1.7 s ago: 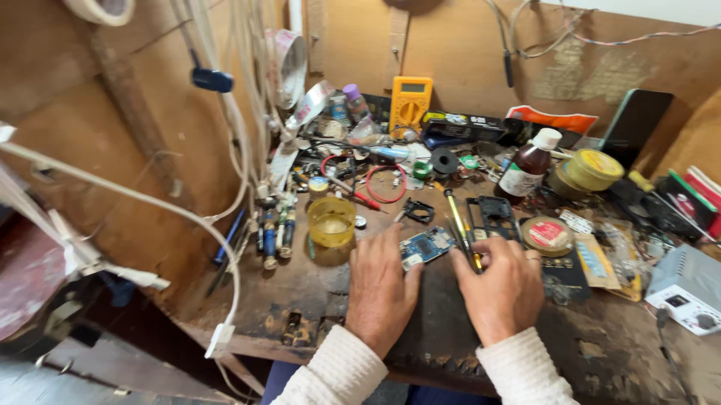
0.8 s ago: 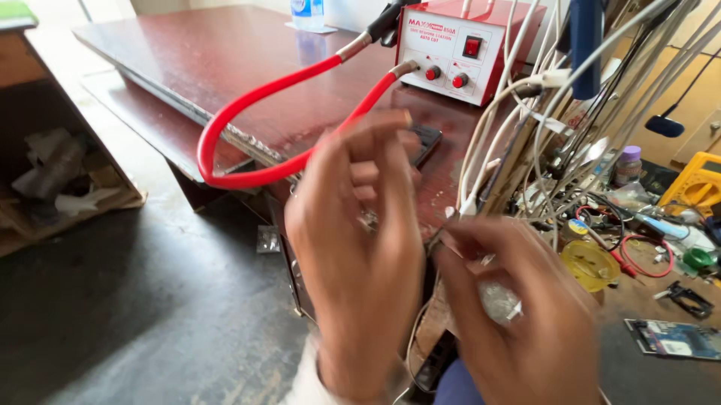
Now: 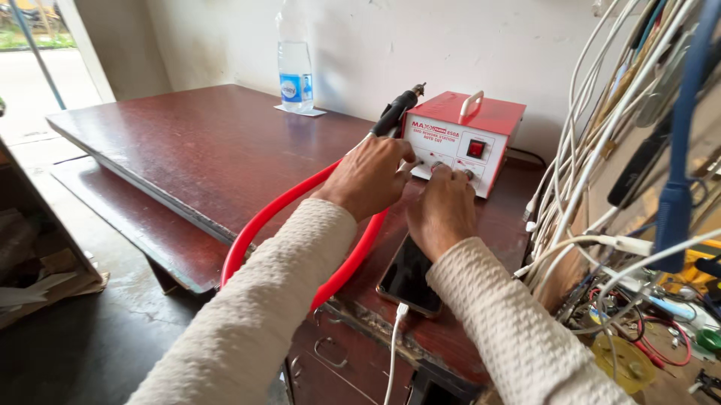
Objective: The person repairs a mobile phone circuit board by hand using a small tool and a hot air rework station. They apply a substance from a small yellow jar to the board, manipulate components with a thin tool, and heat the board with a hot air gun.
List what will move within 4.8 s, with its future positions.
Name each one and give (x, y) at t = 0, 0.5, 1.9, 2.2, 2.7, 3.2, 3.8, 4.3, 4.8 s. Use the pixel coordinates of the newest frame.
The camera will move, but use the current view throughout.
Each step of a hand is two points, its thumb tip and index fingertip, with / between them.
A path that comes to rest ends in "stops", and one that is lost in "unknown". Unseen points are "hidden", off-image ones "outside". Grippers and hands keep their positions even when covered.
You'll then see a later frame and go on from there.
black hot air gun with red hose: (394, 114) (403, 103) (396, 110) (360, 109) (229, 107) (312, 351) outside outside outside
left hand: (403, 173)/(408, 162) (424, 154)/(405, 111) (387, 124)/(382, 128) (355, 107)/(355, 95) (248, 125)/(212, 134) outside outside outside outside
right hand: (426, 195)/(434, 175) (487, 120)/(501, 115) (496, 118)/(504, 119) (469, 140)/(476, 150) (259, 118)/(249, 136) outside outside outside outside

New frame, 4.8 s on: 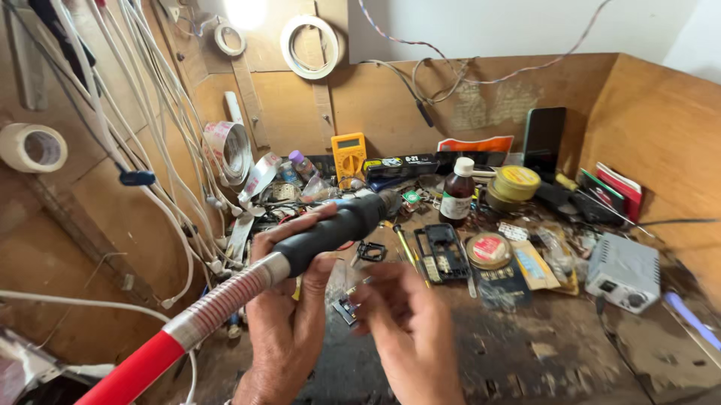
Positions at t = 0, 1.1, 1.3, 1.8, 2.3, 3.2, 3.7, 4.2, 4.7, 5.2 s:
black hot air gun with red hose: (336, 231) (314, 195) (309, 199) (292, 205) (291, 205) (296, 209) (295, 209) (295, 208) (303, 206) (301, 205)
black tweezers: (406, 254) (406, 254) (406, 254) (406, 254) (406, 254) hidden hidden (396, 246) (415, 213) (434, 206)
blue phone circuit board: (349, 306) (371, 292) stops
small black plastic frame piece: (372, 251) (372, 251) (372, 251) (372, 251) (372, 251) (372, 251) (384, 235) stops
left hand: (332, 254)/(314, 222) (334, 160)/(335, 192) (332, 168)/(325, 197) (313, 176)/(307, 208) (314, 176)/(307, 207) (318, 180)/(310, 211) (318, 179)/(308, 208) (317, 178)/(308, 208) (325, 177)/(316, 206) (324, 177)/(313, 209)
right hand: (357, 281)/(360, 267) (415, 282)/(427, 271) (416, 280)/(427, 266) (421, 277)/(434, 274) (437, 277)/(437, 264) (372, 262)/(385, 237) (372, 246)/(382, 247) (376, 263)/(393, 258) (401, 228)/(411, 232) (414, 222)/(425, 224)

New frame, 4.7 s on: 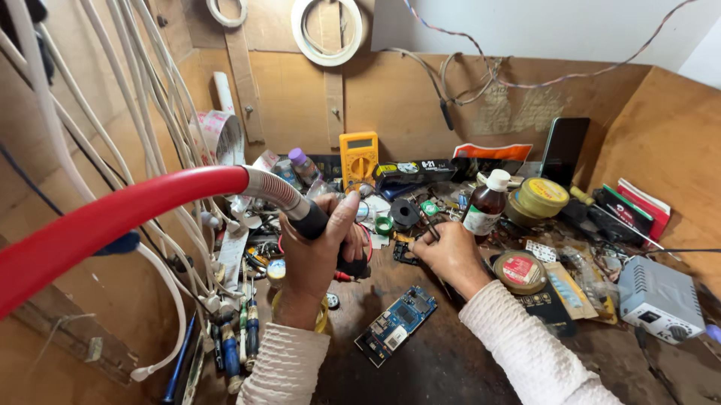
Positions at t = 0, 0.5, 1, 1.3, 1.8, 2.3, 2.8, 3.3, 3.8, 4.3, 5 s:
black hot air gun with red hose: (326, 234) (325, 235) (332, 242) (344, 246) (351, 265) (356, 293) (358, 300) (379, 320) (385, 323) (397, 307) (428, 365)
black tweezers: (430, 228) (455, 223) (474, 329) (465, 323) (456, 318) (460, 321) (471, 327) (458, 311) (449, 318) (448, 318) hidden
left hand: (354, 198)/(342, 234) (354, 199)/(340, 239) (362, 208)/(347, 245) (373, 214)/(357, 250) (378, 226)/(366, 262) (386, 243)/(374, 289) (391, 249)/(375, 295) (407, 280)/(410, 292) (403, 295)/(393, 283) (377, 317)/(387, 292) outside/(411, 357)
right hand: (415, 246)/(425, 250) (435, 242)/(446, 244) (444, 327)/(458, 335) (438, 328)/(458, 340) (429, 324)/(451, 331) (434, 324)/(455, 329) (439, 330)/(464, 342) (459, 326)/(464, 316) (454, 330)/(467, 322) (461, 331)/(473, 323) (440, 359)/(428, 378)

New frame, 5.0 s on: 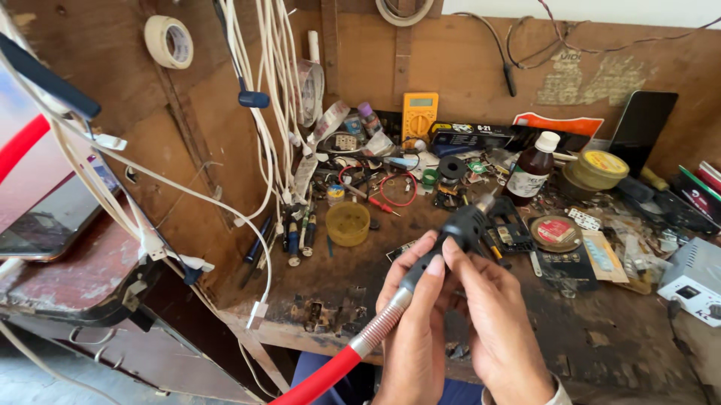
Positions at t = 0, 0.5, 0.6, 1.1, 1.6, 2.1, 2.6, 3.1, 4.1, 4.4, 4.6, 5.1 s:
black hot air gun with red hose: (445, 247) (459, 232) (456, 238) (411, 255) (146, 339) outside outside outside (55, 14) (88, 32) (94, 21) (60, 23)
left hand: (434, 263)/(432, 238) (462, 374)/(451, 343) (425, 358)/(415, 322) (397, 334)/(368, 271) outside/(128, 355) outside outside outside (50, 61)/(36, 26) (76, 58)/(78, 39) (128, 73)/(89, 38) (180, 80)/(176, 68)
right hand: (457, 249)/(445, 265) (461, 237)/(446, 246) (459, 241)/(442, 252) (407, 283)/(408, 276) (200, 398)/(219, 315) outside/(50, 355) outside (6, 176)/(30, 113) (28, 140)/(68, 87) outside/(30, 73) (24, 120)/(53, 69) unknown

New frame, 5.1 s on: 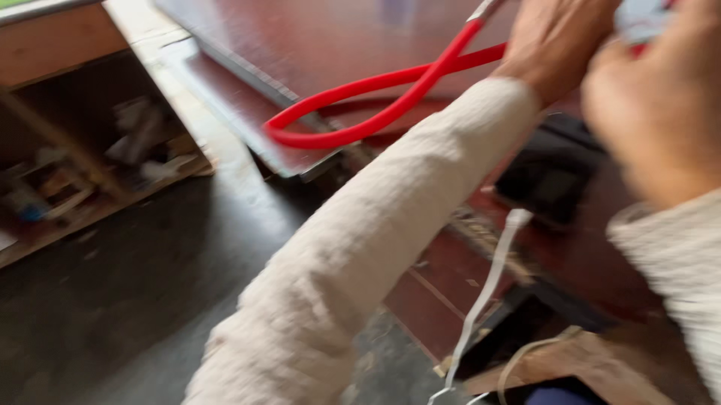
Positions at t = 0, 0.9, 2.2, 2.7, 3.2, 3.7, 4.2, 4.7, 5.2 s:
left hand: (603, 35)/(608, 19) (553, 22)/outside outside outside outside outside outside outside outside

